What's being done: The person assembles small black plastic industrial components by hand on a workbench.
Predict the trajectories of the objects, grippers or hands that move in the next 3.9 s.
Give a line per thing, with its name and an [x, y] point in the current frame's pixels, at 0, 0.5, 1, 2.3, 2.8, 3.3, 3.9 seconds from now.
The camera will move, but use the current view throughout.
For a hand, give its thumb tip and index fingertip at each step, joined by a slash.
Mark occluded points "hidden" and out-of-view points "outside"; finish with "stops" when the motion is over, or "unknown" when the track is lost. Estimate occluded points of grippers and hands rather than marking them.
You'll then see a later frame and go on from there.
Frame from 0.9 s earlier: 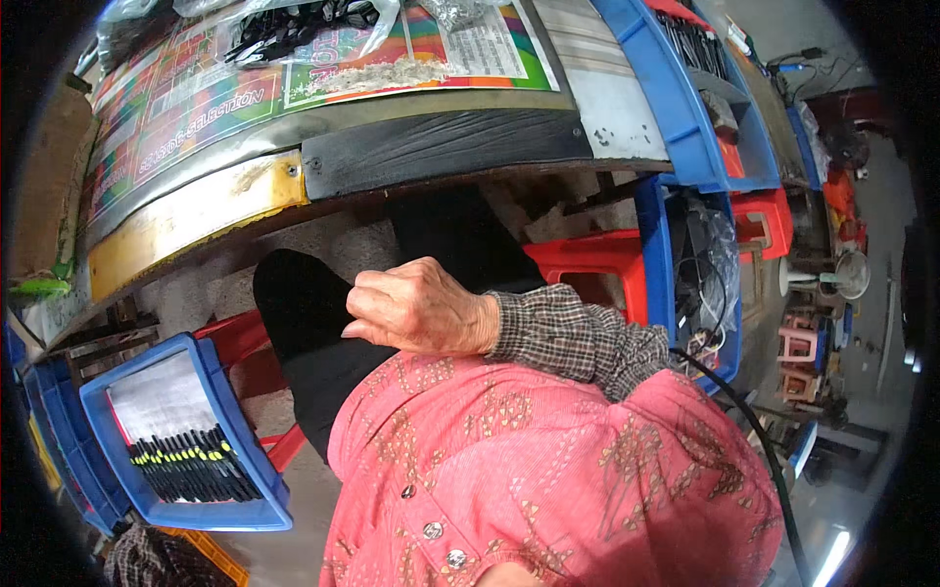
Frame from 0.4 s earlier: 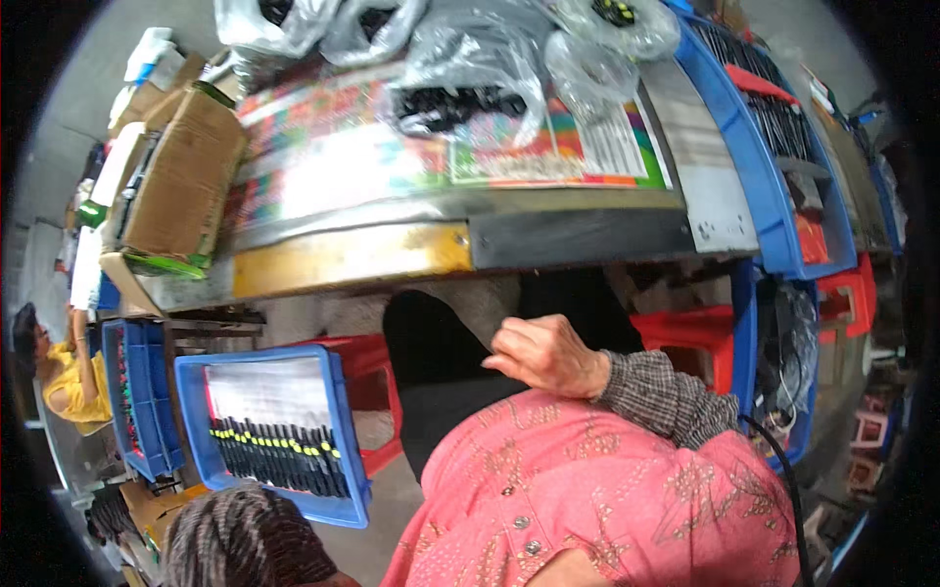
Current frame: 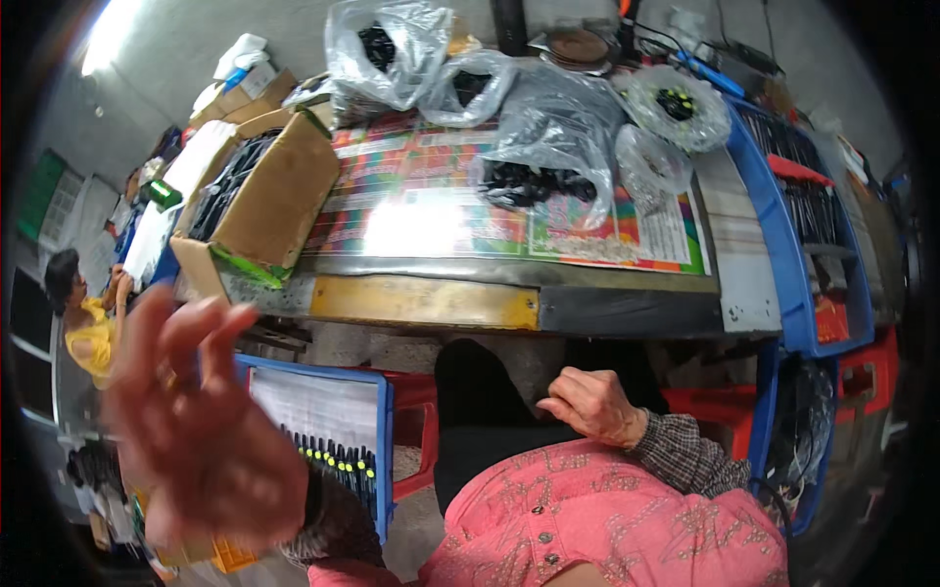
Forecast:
left hand: [164, 509]/[132, 344] [225, 194]/[226, 182] [248, 179]/[249, 161] [222, 222]/[210, 199] [224, 221]/[212, 207] [227, 214]/[208, 203] [227, 219]/[219, 200]
right hand: [545, 407]/[561, 399] [563, 364]/[581, 357] [561, 351]/[580, 343] [565, 351]/[587, 345] [565, 350]/[589, 346] unknown

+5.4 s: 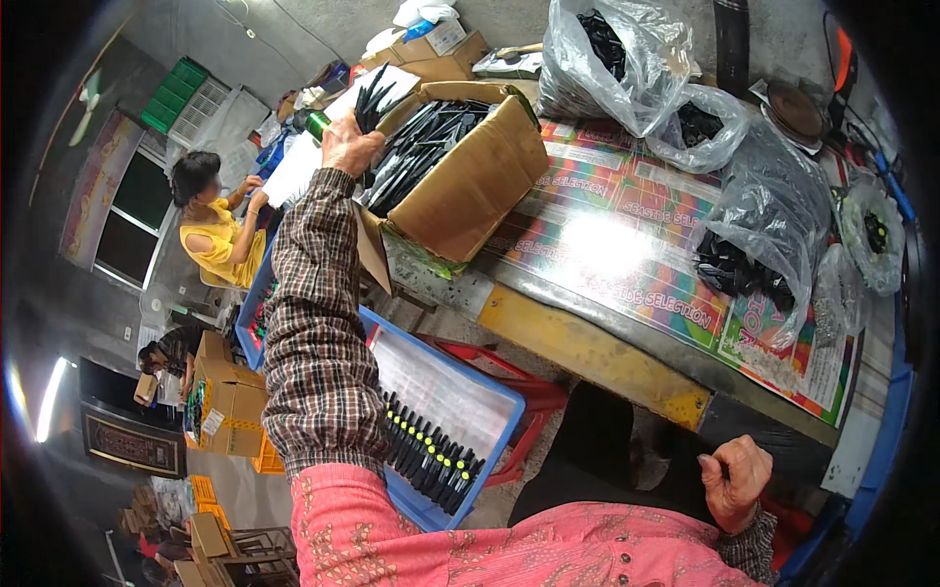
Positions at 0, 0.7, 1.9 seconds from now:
bunch of thin black plastic strips: [366, 112] [621, 214] [633, 255]
left hand: [377, 132]/[362, 117] [599, 245]/[604, 212] [625, 287]/[623, 222]

